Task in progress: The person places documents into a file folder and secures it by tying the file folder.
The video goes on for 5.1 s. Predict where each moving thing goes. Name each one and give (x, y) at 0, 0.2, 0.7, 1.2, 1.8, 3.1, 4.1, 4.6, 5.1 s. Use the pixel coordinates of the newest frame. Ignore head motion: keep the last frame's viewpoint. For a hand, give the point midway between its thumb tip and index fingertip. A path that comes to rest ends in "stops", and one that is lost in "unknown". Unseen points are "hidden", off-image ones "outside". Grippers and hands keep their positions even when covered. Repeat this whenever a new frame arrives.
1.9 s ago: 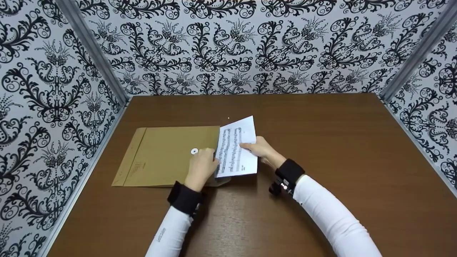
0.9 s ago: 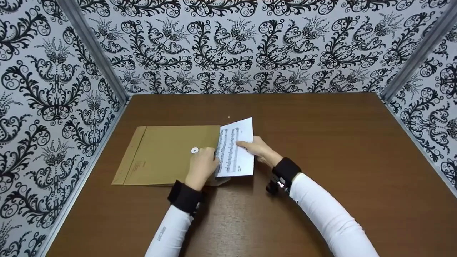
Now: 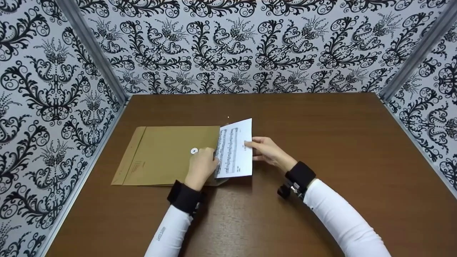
white sheet music paper: (234, 150) (234, 150) (234, 149) (230, 149) (228, 150) (225, 152) (221, 152) (218, 152) (217, 152)
right hand: (245, 145) (246, 147) (244, 148) (239, 147) (234, 147) (227, 153) (219, 154) (215, 156) (214, 154)

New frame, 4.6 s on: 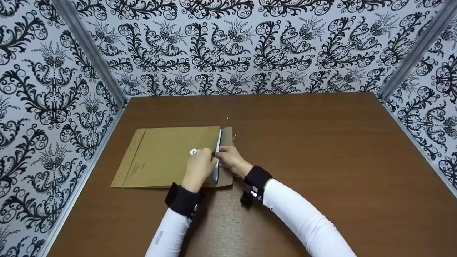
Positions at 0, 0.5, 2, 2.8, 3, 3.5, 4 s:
left hand: (213, 161) (212, 163) (213, 160) (215, 159) (216, 161) (219, 165) (220, 168)
right hand: (214, 158) (214, 155) (211, 156) (221, 159) (224, 161) (232, 165) (234, 168)

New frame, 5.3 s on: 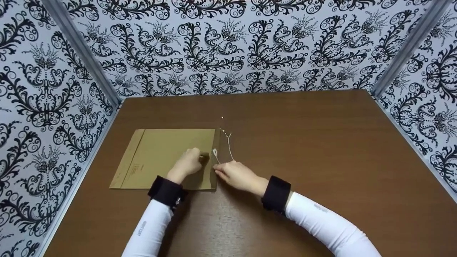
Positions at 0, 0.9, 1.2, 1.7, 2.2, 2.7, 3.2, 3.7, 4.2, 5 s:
brown string-tie file folder: (169, 158) (169, 158) (169, 158) (169, 159) (170, 159) (169, 159) (174, 165) (187, 174) (209, 181) (238, 179)
left hand: (202, 164) (203, 159) (205, 156) (209, 152) (212, 144) (213, 142) (214, 143) (215, 144) (221, 146) (230, 151)
right hand: (216, 173) (218, 182) (219, 183) (218, 182) (217, 185) (219, 184) (232, 186) (245, 180) (261, 168) (267, 149)

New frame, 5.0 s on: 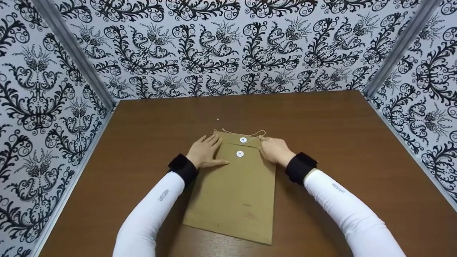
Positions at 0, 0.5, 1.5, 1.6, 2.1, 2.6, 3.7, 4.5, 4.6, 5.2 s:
brown string-tie file folder: (234, 181) (248, 176) stops
left hand: (226, 153) (228, 153) (230, 153) (230, 152) (231, 148) (235, 132) (233, 135) (225, 144) (224, 147) (223, 163)
right hand: (263, 150) (262, 141) (259, 147) stops

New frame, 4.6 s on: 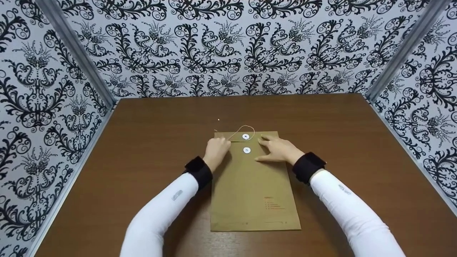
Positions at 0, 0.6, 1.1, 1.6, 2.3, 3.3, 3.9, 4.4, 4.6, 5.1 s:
left hand: (225, 148) (223, 165) (220, 179) (224, 194) (231, 208) (257, 209) (271, 205) (275, 205) (278, 206) (265, 187)

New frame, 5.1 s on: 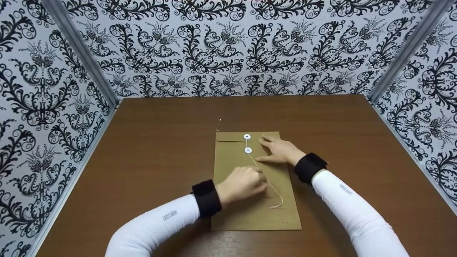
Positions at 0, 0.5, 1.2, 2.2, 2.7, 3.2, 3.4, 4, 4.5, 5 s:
left hand: (266, 186) (240, 158) (242, 150) stops
right hand: (260, 151) (260, 151) (260, 151) (260, 154) (261, 173) (263, 171) (263, 171) (263, 170) (266, 172) (275, 164)

